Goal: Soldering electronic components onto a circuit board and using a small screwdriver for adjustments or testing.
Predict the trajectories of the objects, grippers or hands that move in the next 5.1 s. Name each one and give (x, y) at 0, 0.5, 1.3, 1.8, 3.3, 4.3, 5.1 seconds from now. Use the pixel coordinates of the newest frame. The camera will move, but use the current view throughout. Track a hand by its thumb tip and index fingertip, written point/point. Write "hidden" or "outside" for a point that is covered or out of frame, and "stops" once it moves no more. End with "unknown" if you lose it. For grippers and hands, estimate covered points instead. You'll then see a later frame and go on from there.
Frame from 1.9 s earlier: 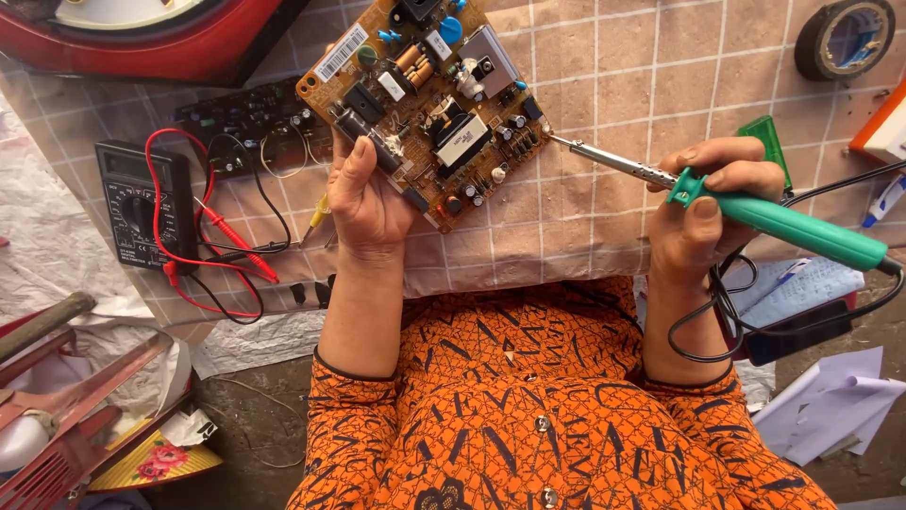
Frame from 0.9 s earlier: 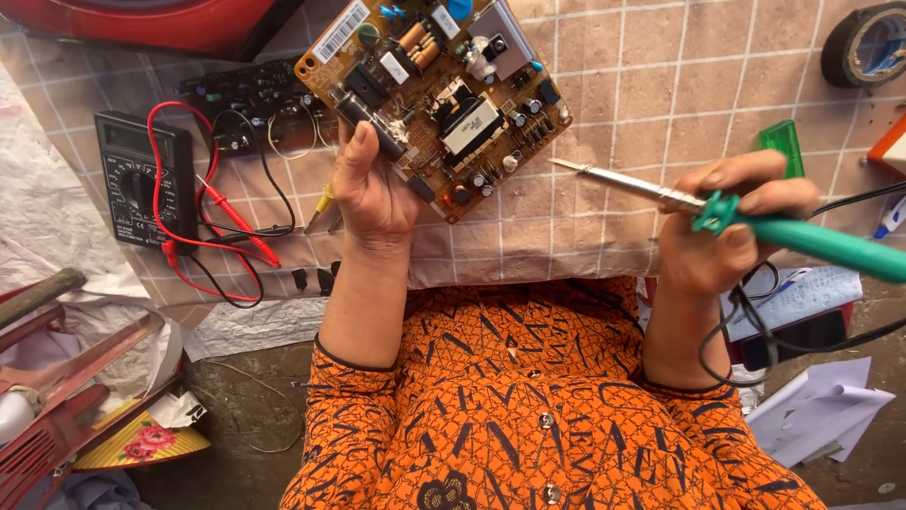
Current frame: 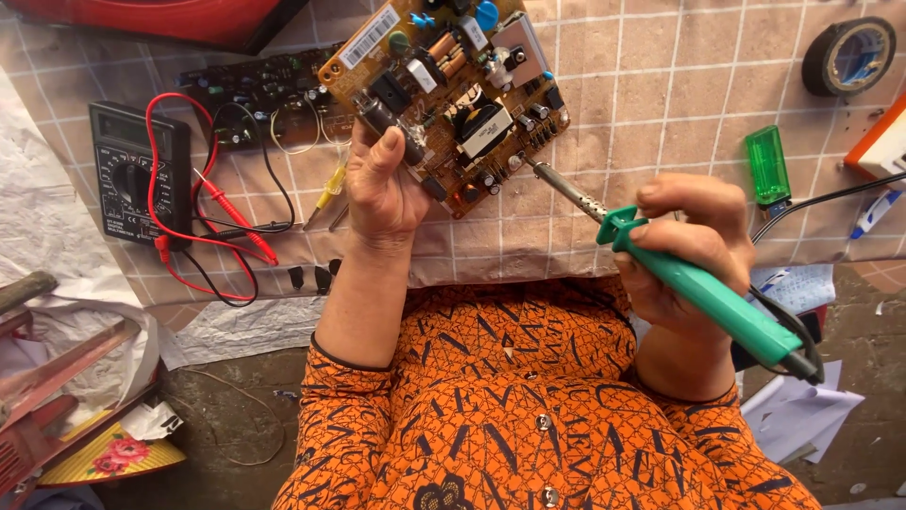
green-handled soldering iron: (654, 255) (645, 262) (656, 252) (669, 263) (654, 244) (631, 257) (642, 256)
right hand: (625, 251)/(637, 238) (630, 285)/(666, 260) (663, 278)/(716, 269) (685, 293)/(740, 289) (676, 276)/(728, 268) (646, 304)/(715, 295) (662, 299)/(698, 289)

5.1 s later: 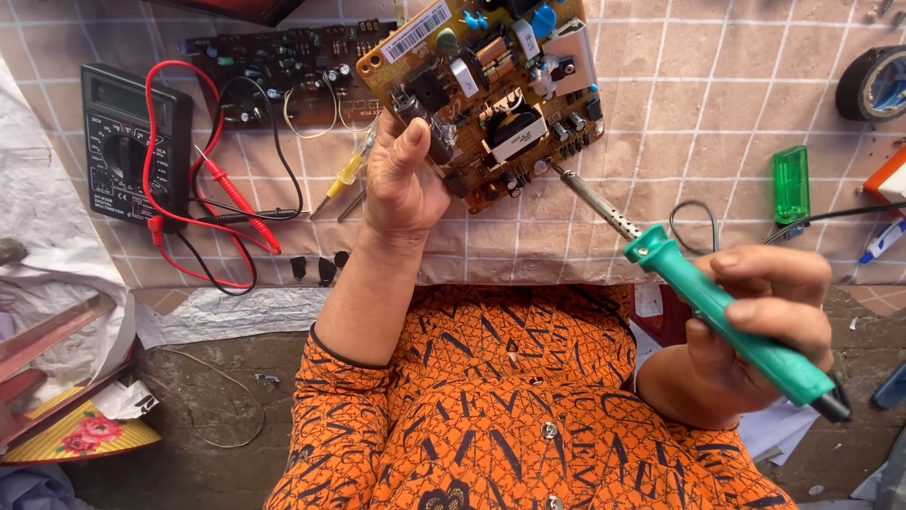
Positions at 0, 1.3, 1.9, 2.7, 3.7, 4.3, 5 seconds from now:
green-handled soldering iron: (682, 273) (749, 310) (649, 306) (632, 311) (624, 312) (628, 311) (658, 302)
right hand: (702, 320)/(741, 313) (799, 360)/(866, 327) (651, 342)/(683, 335) (626, 337)/(650, 342) (621, 343)/(641, 341) (636, 347)/(658, 343) (670, 343)/(702, 335)

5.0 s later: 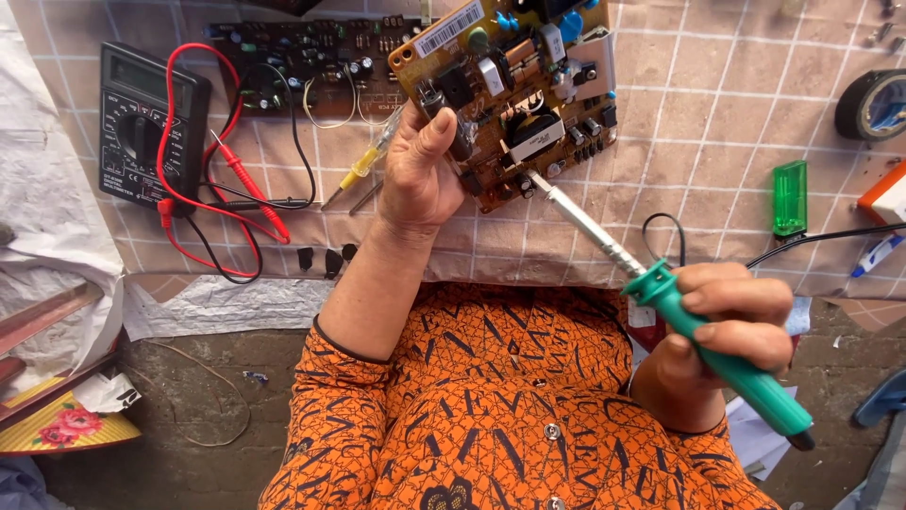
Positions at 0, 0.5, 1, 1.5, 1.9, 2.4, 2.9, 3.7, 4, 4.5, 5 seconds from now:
green-handled soldering iron: (668, 303) (673, 299) (703, 279) (664, 270) (630, 290) (681, 275) (679, 266) (693, 258) (665, 264) (680, 282) (678, 272)
right hand: (679, 342)/(709, 336) (685, 336)/(709, 334) (717, 322)/(746, 320) (675, 310)/(702, 308) (641, 328)/(666, 322) (698, 319)/(731, 312) (695, 307)/(726, 302) (706, 294)/(736, 293) (660, 300)/(682, 303) (681, 323)/(703, 324) (680, 308)/(702, 314)

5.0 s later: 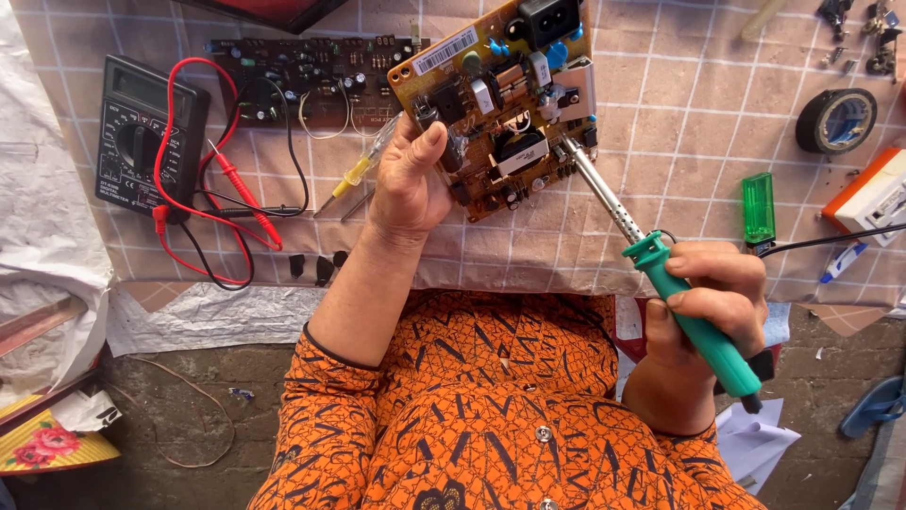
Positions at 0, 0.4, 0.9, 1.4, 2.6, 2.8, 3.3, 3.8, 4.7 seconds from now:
yellow-brown circuit board: (495, 96) (496, 101) (504, 107) (510, 111) (511, 106) (508, 103) (514, 105) stops
green-handled soldering iron: (655, 266) (649, 263) (701, 243) (686, 266) (684, 266) (676, 267) (593, 311) (566, 316) (621, 308)
left hand: (439, 130)/(442, 83) (440, 133)/(446, 84) (449, 149)/(453, 95) (450, 152)/(457, 94) (448, 138)/(459, 90) (446, 134)/(454, 89) (448, 128)/(462, 80) (458, 133)/(463, 83) (452, 131)/(455, 81)
right hand: (658, 299)/(679, 305) (651, 297)/(672, 300) (716, 274)/(784, 272) (690, 296)/(740, 304) (687, 290)/(733, 299) (684, 292)/(723, 300) (594, 352)/(625, 364) (556, 351)/(577, 370) (620, 343)/(651, 354)

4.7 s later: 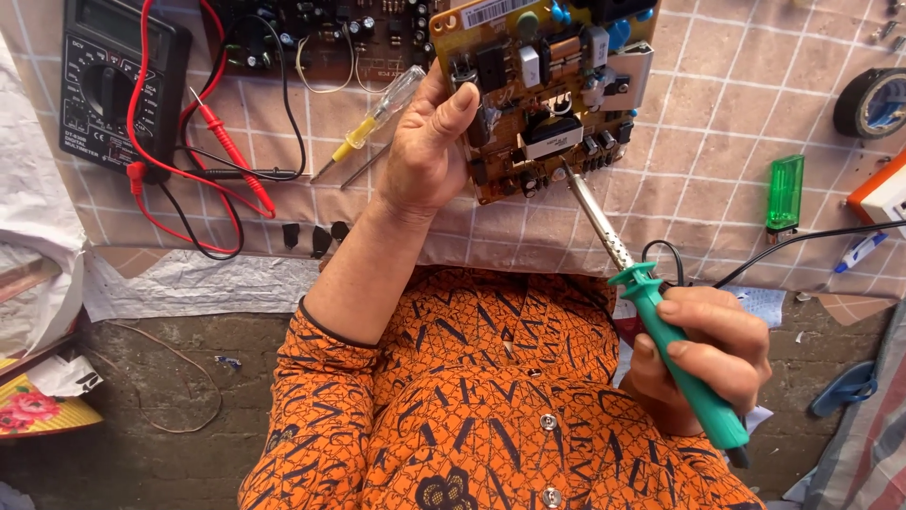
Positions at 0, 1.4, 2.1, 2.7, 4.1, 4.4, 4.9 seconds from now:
green-handled soldering iron: (648, 302) (645, 282) (666, 279) (750, 294) (741, 295) (716, 279) (708, 326)
right hand: (645, 339)/(679, 352) (651, 319)/(702, 328) (664, 315)/(701, 330) (756, 334)/(794, 354) (752, 341)/(794, 354) (724, 317)/(758, 327) (716, 389)/(764, 394)

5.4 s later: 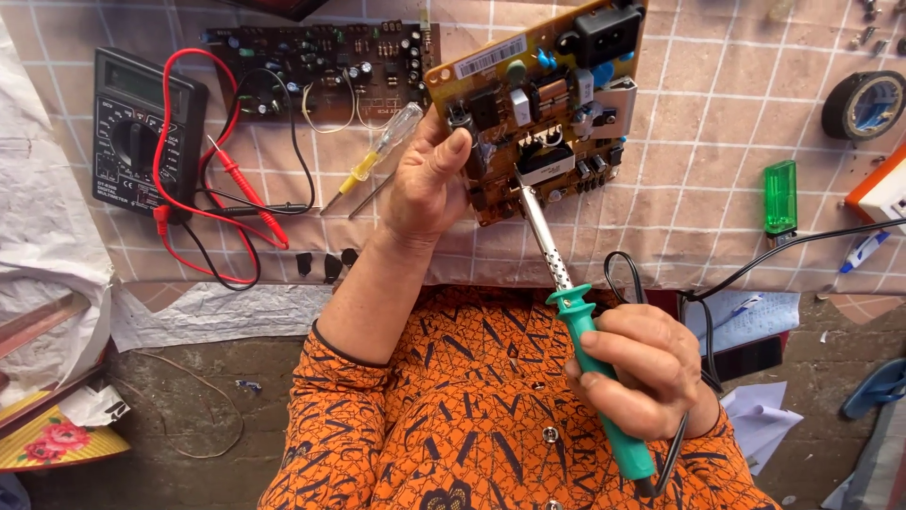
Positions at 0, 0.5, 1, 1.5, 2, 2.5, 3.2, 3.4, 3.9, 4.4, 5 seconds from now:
green-handled soldering iron: (579, 324) (564, 334) (549, 324) (585, 347) (579, 329) (568, 326) (618, 331) (608, 320) (584, 300) (634, 309) (617, 303)
left hand: (464, 138)/(468, 79) (467, 137)/(473, 81) (466, 139)/(472, 80) (463, 133)/(470, 77) (465, 132)/(475, 81) (467, 133)/(469, 82) (454, 117)/(464, 70) (453, 117)/(462, 74) (457, 120)/(469, 74) stops
right hand: (570, 363)/(592, 379) (552, 371)/(567, 385) (530, 360)/(546, 382) (577, 390)/(608, 401) (564, 368)/(585, 383) (555, 367)/(574, 380) (620, 372)/(655, 383) (607, 359)/(636, 368) (579, 344)/(594, 344) (637, 344)/(666, 352) (617, 338)/(640, 344)

